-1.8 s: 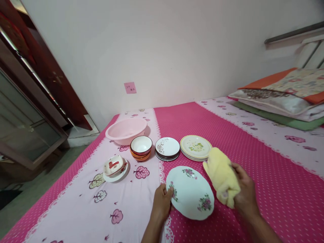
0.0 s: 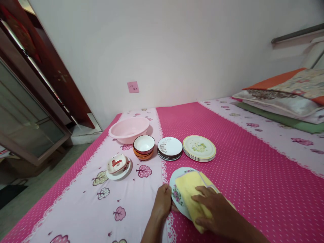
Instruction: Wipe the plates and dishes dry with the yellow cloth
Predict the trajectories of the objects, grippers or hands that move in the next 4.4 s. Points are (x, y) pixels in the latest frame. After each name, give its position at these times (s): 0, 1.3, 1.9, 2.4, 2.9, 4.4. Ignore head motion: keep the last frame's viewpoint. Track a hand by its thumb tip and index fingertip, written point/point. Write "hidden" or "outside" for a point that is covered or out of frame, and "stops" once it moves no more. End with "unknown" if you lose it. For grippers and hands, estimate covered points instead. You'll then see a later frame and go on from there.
yellow cloth: (199, 196) hidden (199, 175) (198, 197) (182, 182) (206, 179)
left hand: (173, 186)/(173, 192) (172, 180)/(174, 191) (176, 184)/(173, 191) (170, 177)/(178, 193) (170, 177)/(177, 191) (181, 186)/(175, 191)

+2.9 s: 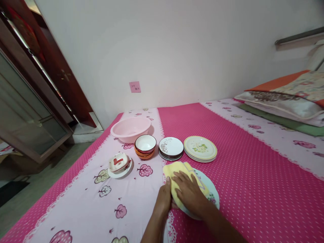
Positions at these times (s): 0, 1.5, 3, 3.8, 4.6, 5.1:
pale blue plate with pink flowers: (196, 193) (195, 192) (185, 174) (211, 152) (207, 150) (206, 149)
yellow cloth: (183, 182) (207, 179) (209, 187) stops
left hand: (171, 176)/(178, 191) (182, 185)/(175, 190) (169, 176)/(169, 175) (183, 186)/(183, 191) stops
right hand: (180, 189)/(172, 179) (203, 183)/(196, 178) (201, 184)/(196, 187) (218, 162)/(221, 164) (214, 160)/(216, 160) (213, 160)/(221, 155)

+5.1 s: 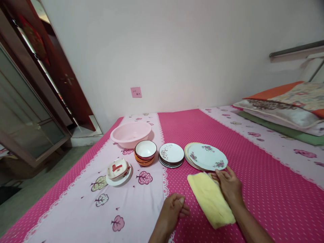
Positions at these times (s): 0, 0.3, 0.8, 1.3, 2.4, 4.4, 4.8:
yellow cloth: (211, 198) (211, 198) (211, 198) (211, 198) (211, 198) (189, 198) (199, 205)
left hand: (186, 196)/(185, 202) (186, 196)/(185, 202) (186, 195)/(185, 202) (186, 195)/(185, 201) (185, 195)/(185, 200) (168, 198)/(163, 198) (152, 196)/(148, 195)
right hand: (214, 168)/(223, 163) (213, 168)/(223, 161) (213, 167)/(220, 160) (212, 169)/(215, 162) (213, 169)/(214, 161) (206, 197)/(205, 188) (247, 192)/(245, 191)

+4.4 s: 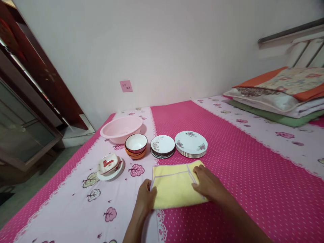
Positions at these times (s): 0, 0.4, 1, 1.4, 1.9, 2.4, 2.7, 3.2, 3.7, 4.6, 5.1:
yellow cloth: (178, 185) (187, 191) (186, 189) (184, 189) (185, 189) (184, 186) (184, 185) stops
left hand: (159, 187)/(154, 188) (143, 187)/(140, 187) (151, 175)/(148, 170) (147, 172)/(147, 170) (149, 175)/(145, 178) (144, 172)/(143, 175) (145, 169)/(145, 171) (149, 170)/(147, 167) (173, 186)/(168, 172) (150, 173)/(143, 164) (145, 172)/(140, 166)
right hand: (195, 182)/(194, 175) (231, 174)/(230, 173) (209, 165)/(211, 170) (213, 163)/(213, 168) (212, 166)/(213, 169) (215, 167)/(220, 170) (213, 167)/(215, 169) (216, 167)/(212, 160) (184, 181)/(185, 169) (211, 167)/(211, 161) (217, 169)/(218, 172)

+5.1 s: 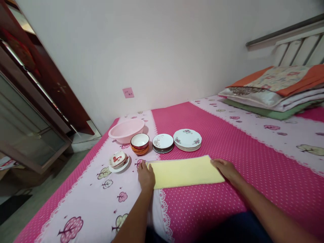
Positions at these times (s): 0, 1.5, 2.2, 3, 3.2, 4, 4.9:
yellow cloth: (183, 172) (167, 174) (168, 173) (163, 173) (163, 174) (166, 171) (175, 168)
left hand: (149, 164)/(144, 160) (148, 165)/(144, 161) (152, 162)/(153, 167) (151, 174)/(155, 168) (150, 173)/(152, 165) (155, 168)/(149, 172) (173, 172)/(173, 161)
right hand: (210, 159)/(212, 161) (170, 163)/(170, 165) (164, 172)/(163, 169) (168, 176)/(163, 166) (168, 178)/(163, 166) (159, 184)/(157, 174) (177, 169)/(173, 167)

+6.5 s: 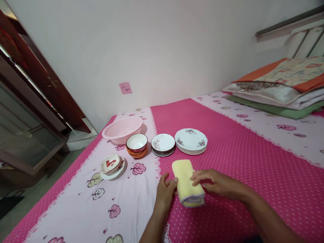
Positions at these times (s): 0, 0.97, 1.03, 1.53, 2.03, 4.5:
right hand: (199, 183)/(192, 186) (190, 171)/(189, 169) (192, 170)/(190, 166) (178, 180)/(176, 168) (177, 177)/(175, 166) (176, 174)/(175, 166)

